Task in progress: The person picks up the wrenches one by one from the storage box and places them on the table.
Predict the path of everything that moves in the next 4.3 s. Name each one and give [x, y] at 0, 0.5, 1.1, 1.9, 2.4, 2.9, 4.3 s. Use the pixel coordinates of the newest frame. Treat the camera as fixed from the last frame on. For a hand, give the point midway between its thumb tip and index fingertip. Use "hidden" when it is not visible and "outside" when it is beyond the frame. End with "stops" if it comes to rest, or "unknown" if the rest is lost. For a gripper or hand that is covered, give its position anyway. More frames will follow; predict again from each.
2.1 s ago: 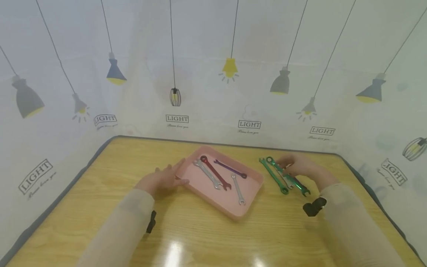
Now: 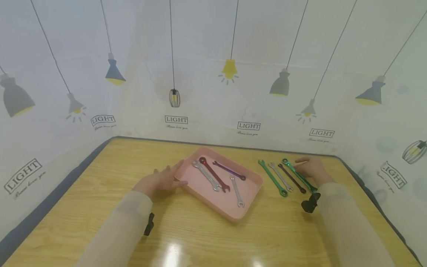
slim silver combination wrench: [237, 191] [237, 191] [237, 191] [237, 191] [237, 191] [238, 191] [240, 178]
right hand: [291, 163] [284, 157] [262, 159] [237, 174] [233, 181] [231, 184] [239, 173]

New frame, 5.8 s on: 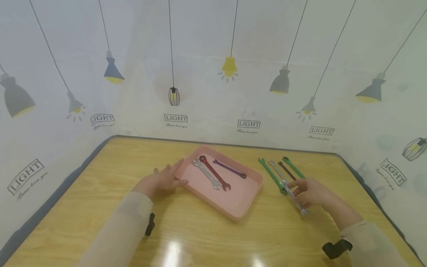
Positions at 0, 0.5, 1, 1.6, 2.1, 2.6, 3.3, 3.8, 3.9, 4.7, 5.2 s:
slim silver combination wrench: [294, 197] [299, 208] stops
right hand: [288, 190] [292, 200] [293, 203] [293, 202] [290, 201] [291, 200] [267, 185] [247, 178] [243, 176] [227, 166] [223, 167]

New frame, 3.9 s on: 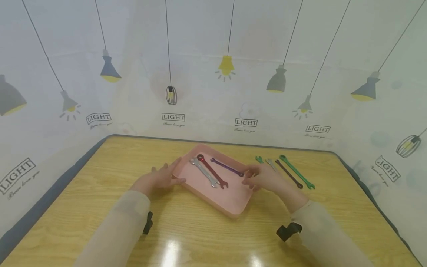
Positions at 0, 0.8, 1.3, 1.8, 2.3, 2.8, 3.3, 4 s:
purple combination wrench: [228, 168] [228, 168] [224, 166] [223, 170] [223, 175] [225, 174] [229, 171] [253, 169]
right hand: [241, 174] [225, 165] [221, 166] [223, 171] [223, 174] [225, 173] [230, 172] [254, 168]

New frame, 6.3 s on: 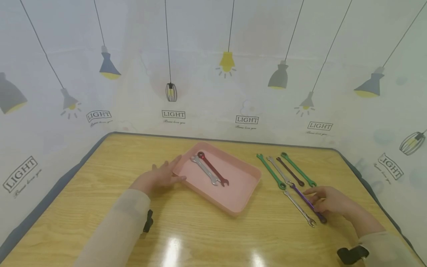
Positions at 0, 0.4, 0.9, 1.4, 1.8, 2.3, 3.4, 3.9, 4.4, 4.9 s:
right hand: [306, 198] [306, 197] [288, 184] [260, 183] [243, 180] [221, 171] unknown

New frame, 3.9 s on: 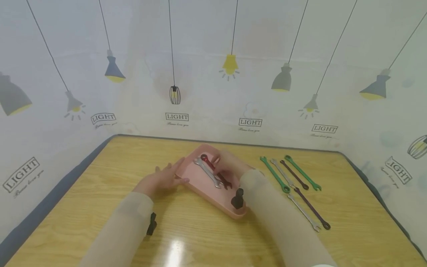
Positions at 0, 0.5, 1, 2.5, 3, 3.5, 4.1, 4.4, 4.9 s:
red combination wrench: hidden [216, 171] [221, 170] [250, 172] [273, 181] [297, 191] [321, 200] [327, 206] [334, 215]

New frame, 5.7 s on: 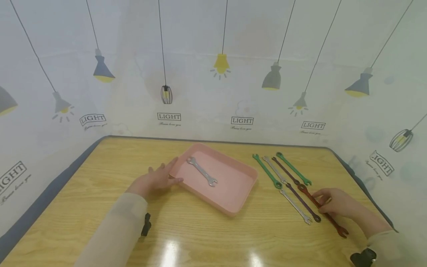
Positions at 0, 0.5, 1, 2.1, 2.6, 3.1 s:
right hand: [311, 200] [308, 197] [302, 188] [255, 168] [238, 163] [222, 160]

